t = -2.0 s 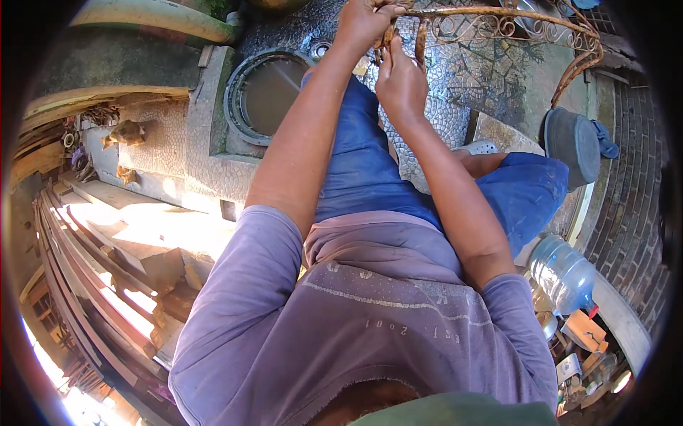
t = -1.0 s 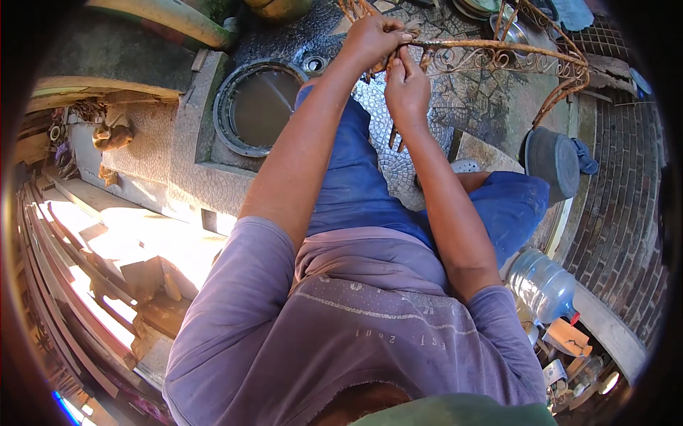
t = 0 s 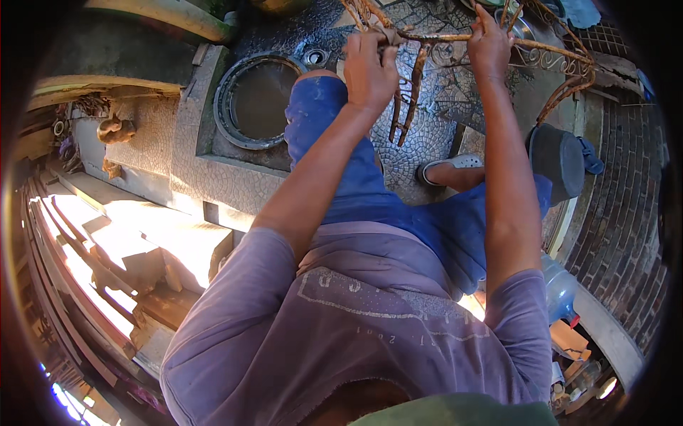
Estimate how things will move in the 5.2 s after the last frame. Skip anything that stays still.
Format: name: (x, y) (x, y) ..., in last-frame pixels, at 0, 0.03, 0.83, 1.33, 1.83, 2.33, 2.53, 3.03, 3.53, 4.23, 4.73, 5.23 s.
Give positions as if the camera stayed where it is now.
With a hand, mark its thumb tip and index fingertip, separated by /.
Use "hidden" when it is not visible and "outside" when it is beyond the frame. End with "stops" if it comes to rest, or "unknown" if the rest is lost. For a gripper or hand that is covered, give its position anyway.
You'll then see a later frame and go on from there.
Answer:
rusty ornate metal table frame: (475, 38) (474, 38) (485, 39) (476, 35) (470, 41) (468, 44) (468, 48) (469, 49) (479, 68) (479, 78) (474, 69) (446, 45)
small reddish scraper knife: (477, 11) (477, 10) (477, 9) (477, 9) (486, 21) (489, 23) (490, 26) (497, 49) (522, 88) (507, 115) (502, 110) (498, 75)
crumpled gray-brown sandpaper: (384, 38) (384, 36) (397, 36) (413, 43) (382, 44) (365, 45) (376, 46) (399, 93) (361, 70) (373, 21) (361, 31) (337, 49)
left hand: (395, 51)/(388, 45) (392, 46)/(384, 41) (399, 48)/(401, 41) (404, 56)/(410, 48) (390, 43)/(386, 45) (389, 44)/(387, 40) (385, 49)/(384, 46) (406, 85)/(412, 84) (372, 68)/(376, 65) (394, 39)/(385, 47) (381, 51)/(362, 48) (364, 58)/(347, 60)
right hand: (481, 22)/(481, 8) (480, 20)/(481, 7) (482, 19)/(480, 4) (481, 23)/(480, 8) (487, 38)/(486, 22) (489, 41)/(488, 23) (492, 45)/(490, 27) (497, 71)/(499, 51) (521, 101)/(522, 89) (507, 127)/(507, 117) (504, 120)/(503, 111) (502, 84)/(500, 74)

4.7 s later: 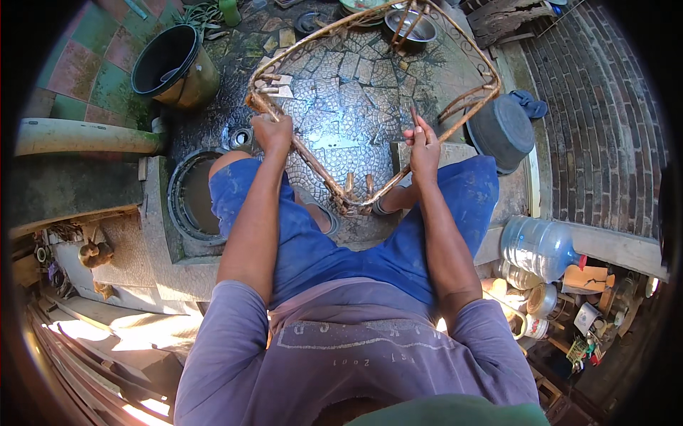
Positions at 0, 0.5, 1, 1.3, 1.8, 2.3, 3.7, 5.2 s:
rusty ornate metal table frame: (371, 94) (338, 83) (355, 121) (358, 120) (354, 114) (359, 122) (358, 112) (371, 119)
small reddish scraper knife: (414, 117) (397, 86) (428, 78) (431, 77) hidden hidden (256, 126) hidden
crumpled gray-brown sandpaper: (261, 106) (247, 133) (315, 149) (317, 157) (344, 168) (326, 156) (304, 138) (362, 189)
left hand: (284, 117)/(269, 121) (273, 131)/(260, 139) (304, 130)/(306, 136) (302, 141)/(310, 146) (341, 146)/(352, 153) (314, 137)/(326, 140) (235, 137)/(246, 130) (259, 126)/(266, 125)
right hand: (419, 127)/(416, 118) (404, 93)/(399, 84) (431, 84)/(428, 75) (434, 87)/(431, 79) (353, 163)/(350, 148) (328, 169)/(327, 141) (302, 106)/(298, 96) (380, 182)/(375, 181)

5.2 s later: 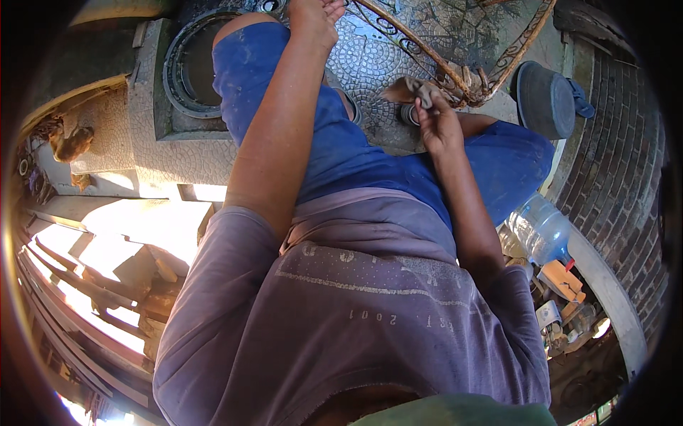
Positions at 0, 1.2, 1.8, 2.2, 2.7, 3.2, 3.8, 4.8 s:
rusty ornate metal table frame: (454, 27) (455, 32) (455, 40) (453, 26) (454, 22) (455, 23) (451, 18) outside
crumpled gray-brown sandpaper: (411, 92) (430, 82) (413, 62) (430, 80) (387, 43) (376, 39) (369, 40) (354, 23)
right hand: (434, 92)/(428, 89) (442, 89)/(438, 85) (419, 70)/(412, 64) (439, 88)/(433, 82) (392, 48)/(386, 44) (382, 41)/(390, 37) (376, 42)/(379, 37) (362, 20)/(363, 19)

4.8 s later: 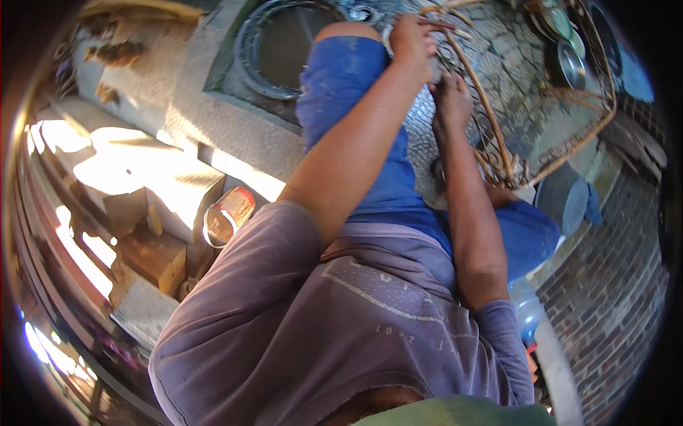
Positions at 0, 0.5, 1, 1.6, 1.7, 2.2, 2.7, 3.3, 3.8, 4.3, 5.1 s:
rusty ornate metal table frame: (528, 80) (522, 79) (516, 71) (529, 82) (526, 84) (524, 89) (539, 72) (541, 80) (543, 79) (532, 76) (525, 87)
small reddish scraper knife: (435, 24) (413, 10) (321, 87) (272, 142) (273, 141) (273, 140) hidden hidden hidden hidden hidden
crumpled gray-brown sandpaper: (438, 72) (465, 123) (472, 124) (504, 114) (484, 79) (472, 79) (541, 155) (543, 167) (535, 157) stops
left hand: (411, 16)/(422, 21) outside/(407, 6) (255, 120)/(253, 122) (278, 140)/(279, 153) (277, 138)/(277, 152) (274, 134)/(267, 148) (276, 124)/(264, 128) (496, 20)/outside (453, 94)/(457, 74) (440, 100)/(442, 89) (436, 94)/(437, 82)
right hand: (447, 74)/(446, 72) (474, 129)/(477, 122) (481, 133)/(484, 125) (497, 123)/(498, 111) (478, 93)/(473, 78) (477, 104)/(472, 84) (538, 172)/(537, 163) (551, 176)/(555, 167) (542, 163)/(541, 156) (540, 159)/(539, 152) (539, 154)/(538, 152)

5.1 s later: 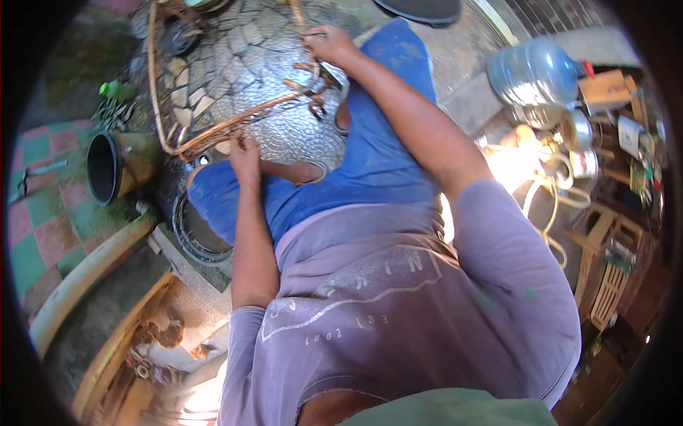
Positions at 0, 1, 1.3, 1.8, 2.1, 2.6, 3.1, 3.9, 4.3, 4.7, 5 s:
rusty ornate metal table frame: (235, 59) (215, 53) (210, 50) (216, 58) (220, 57) (228, 57) (249, 44) (264, 11) (247, 10) (242, 10) (242, 8)
crumpled gray-brown sandpaper: (309, 40) (307, 41) (318, 18) (314, 16) (318, 21) (326, 31) (350, 33) (349, 26) (311, 38) (298, 43) (291, 44)
left hand: (248, 138)/(243, 132) (219, 146)/(218, 145) (193, 138)/(204, 138) (213, 129)/(215, 135) (215, 129)/(215, 134) (204, 132)/(202, 134) (208, 118)/(212, 118) (196, 74)/(201, 77) (173, 69)/(179, 68) (193, 77)/(204, 81) (207, 83)/(205, 80)
right hand: (301, 41)/(310, 35) (309, 37)/(312, 32) (323, 6)/outside (296, 5)/(306, 12) (302, 17)/(307, 17) (309, 30)/(315, 32) (332, 26)/(339, 27) (331, 15)/(340, 18) (299, 21)/(307, 26) (288, 25)/(292, 32) (279, 28)/(285, 33)

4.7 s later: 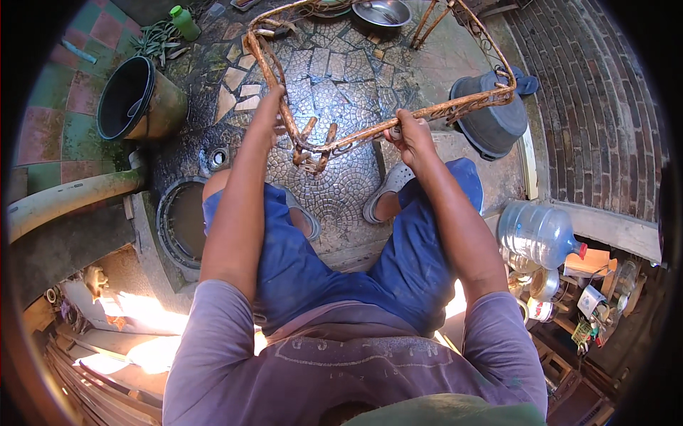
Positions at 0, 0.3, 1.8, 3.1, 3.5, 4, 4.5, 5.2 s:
rusty ornate metal table frame: (376, 66) (376, 63) (381, 61) (382, 44) (375, 45) (370, 48) stops
crumpled gray-brown sandpaper: (395, 132) (387, 128) (411, 78) (429, 136) (415, 131) (406, 125) (416, 139) (476, 178)
left hand: (282, 88)/(284, 96) (290, 104)/(286, 96) (278, 78)/(274, 71) (322, 102)/(298, 81) (340, 112)/(323, 87) (344, 130)/(326, 111) (347, 139)/(342, 137) (354, 159)/(346, 146)
right hand: (398, 110)/(396, 118) (389, 106)/(389, 113) (408, 59)/(404, 66) (444, 120)/(437, 121) (429, 114)/(420, 116) (417, 107)/(409, 110) (412, 136)/(410, 122) (492, 175)/(482, 169)

